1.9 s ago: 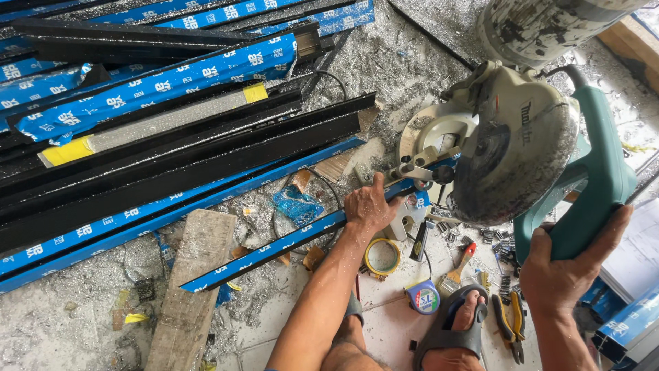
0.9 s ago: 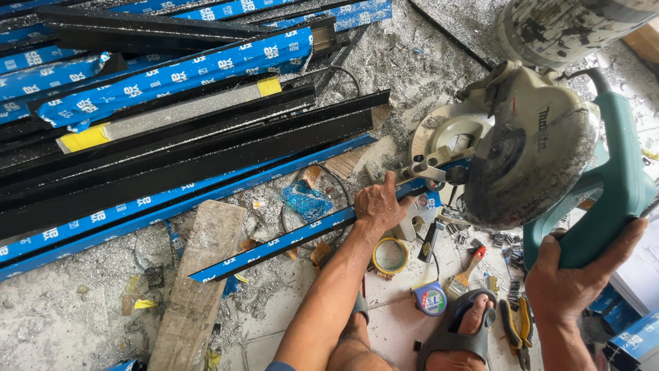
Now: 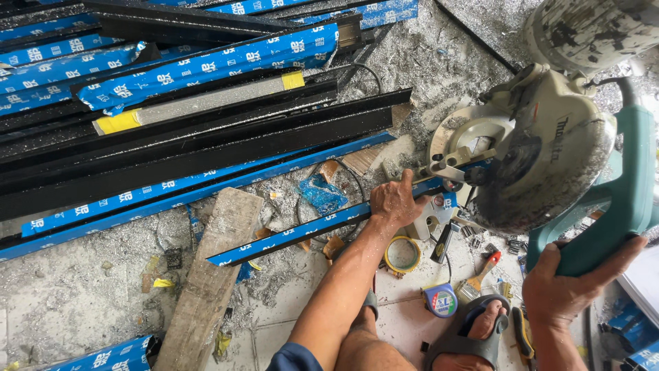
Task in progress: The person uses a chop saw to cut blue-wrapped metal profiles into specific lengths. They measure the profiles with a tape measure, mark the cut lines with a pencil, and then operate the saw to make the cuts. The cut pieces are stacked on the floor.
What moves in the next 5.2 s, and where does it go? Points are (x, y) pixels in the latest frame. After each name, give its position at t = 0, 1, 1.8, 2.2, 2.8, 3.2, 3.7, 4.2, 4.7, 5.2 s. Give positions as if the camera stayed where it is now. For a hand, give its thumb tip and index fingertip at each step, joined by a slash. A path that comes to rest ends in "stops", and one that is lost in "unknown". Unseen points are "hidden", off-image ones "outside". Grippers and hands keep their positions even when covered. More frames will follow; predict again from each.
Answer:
Makita chop saw: (561, 163) (552, 162) (561, 161) (631, 119) (601, 121) stops
blue-wrapped mitred metal profile: (340, 217) (339, 218) (342, 220) (351, 219) (359, 215) (365, 212) (363, 213) (351, 215) (355, 214) (363, 217)
left hand: (430, 197)/(408, 171) (430, 198)/(408, 172) (434, 197)/(409, 175) (431, 199)/(407, 174) (432, 200)/(401, 178) (437, 197)/(401, 179) (432, 199)/(400, 179) (426, 195)/(397, 174) (424, 191)/(388, 196) (421, 214)/(390, 214)
right hand: (554, 251)/(641, 242) (541, 253)/(620, 248) (566, 250)/(652, 237) outside outside (502, 182)/(490, 169) (580, 257)/(584, 257) outside (461, 184)/(478, 178) (443, 233)/(443, 246)

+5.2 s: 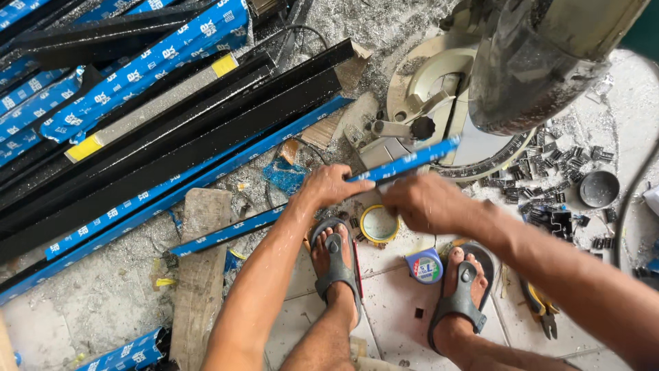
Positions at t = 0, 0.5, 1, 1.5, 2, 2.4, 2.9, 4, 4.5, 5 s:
blue-wrapped mitred metal profile: (314, 196) (308, 207) (312, 201) (332, 190) (325, 196) (300, 205) (302, 204) (304, 204) (305, 203) (309, 202)
blue tape measure: (424, 266) (424, 266) (475, 213) (504, 186) (532, 159) (554, 137) stops
left hand: (373, 182)/(348, 186) (365, 207)/(351, 183) (346, 252)/(338, 245) (150, 244)/(152, 250) (157, 242)/(158, 248) (154, 252)/(161, 258) stops
right hand: (392, 201)/(394, 215) (432, 291)/(414, 250) (412, 266)/(401, 234) unknown

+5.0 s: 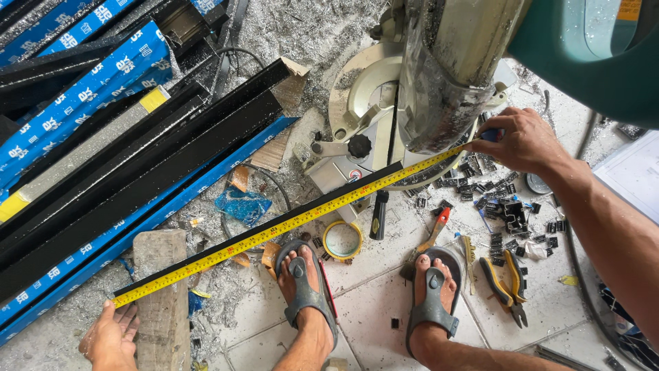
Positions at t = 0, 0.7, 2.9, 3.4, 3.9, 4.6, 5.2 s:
blue-wrapped mitred metal profile: (263, 228) (262, 228) (315, 224) (315, 224) (315, 224) (276, 257) (330, 343)
blue tape measure: (490, 135) (490, 134) (498, 163) (465, 275) (492, 303) (527, 341) (527, 341)
short black profile piece: (574, 359) (574, 359) (574, 359) (574, 359) (574, 359) (415, 279) (367, 263)
left hand: (110, 301)/(116, 305) (110, 299)/(116, 305) (116, 266)/(128, 265) unknown
right hand: (467, 149)/(482, 138) (467, 148)/(482, 138) (469, 176)/(479, 162) (438, 269)/(441, 269) (485, 301)/(493, 290) (428, 278)/(431, 258) (406, 239)/(404, 251)

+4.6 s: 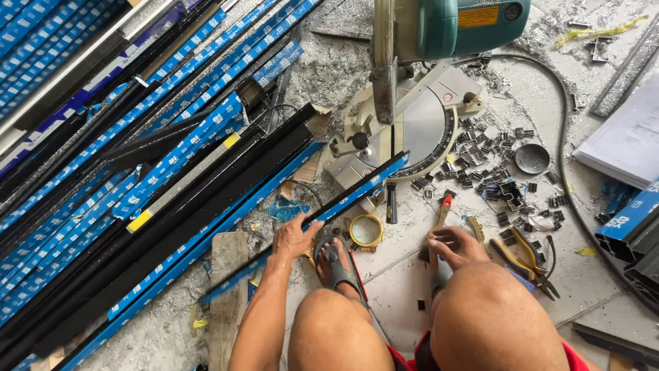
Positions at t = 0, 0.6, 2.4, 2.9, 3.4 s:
blue-wrapped mitred metal profile: (309, 225) (346, 269) outside outside (173, 366)
short black profile piece: (433, 263) (385, 244) (354, 228) stops
left hand: (319, 223)/(308, 223) (360, 254)/(351, 263) (180, 365)/outside (175, 354)/outside (182, 352)/outside
right hand: (430, 240)/(434, 229) (404, 206)/(409, 222) unknown

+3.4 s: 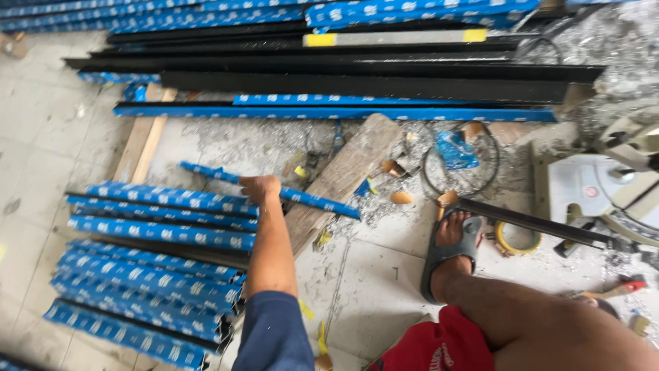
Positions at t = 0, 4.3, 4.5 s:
blue-wrapped metal profile with large logos: (360, 101) (395, 81) (417, 89)
left hand: (265, 181)/(237, 179) (444, 84)/(423, 73) (473, 91)/(457, 86)

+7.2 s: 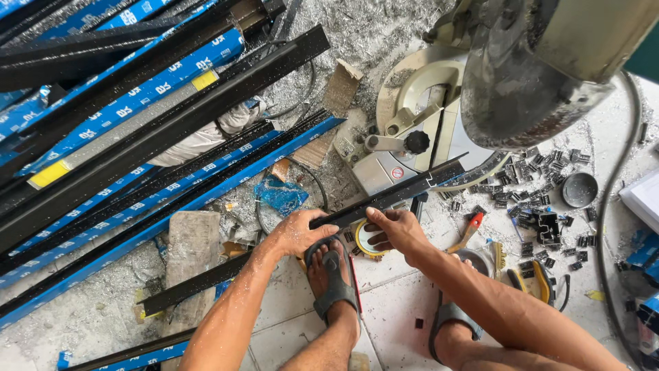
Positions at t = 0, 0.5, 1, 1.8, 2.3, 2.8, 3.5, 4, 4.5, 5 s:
Makita chop saw: (525, 82) (525, 82) (525, 82) (525, 82) (525, 82) (525, 82) (525, 82) (525, 82) (562, 43) (578, 98)
blue-wrapped metal profile with large logos: (304, 235) (305, 221) (300, 216) (312, 208) (303, 210) (305, 212) (303, 213) (298, 219) (297, 219) (293, 225)
left hand: (338, 224)/(331, 219) (340, 222)/(320, 207) (365, 186)/(338, 164) (380, 175)/(350, 160) (377, 172)/(349, 159) (380, 172)/(351, 158) (383, 171)/(351, 155) (386, 172)/(351, 157) (383, 175)/(346, 148) (383, 177)/(349, 159)
right hand: (364, 207)/(367, 222) (374, 206)/(374, 219) (405, 231)/(402, 241) (454, 240)/(447, 203) (415, 171)/(435, 169) (394, 146)/(420, 133) (406, 156)/(423, 146) (401, 153)/(423, 140) outside (600, 170)/outside

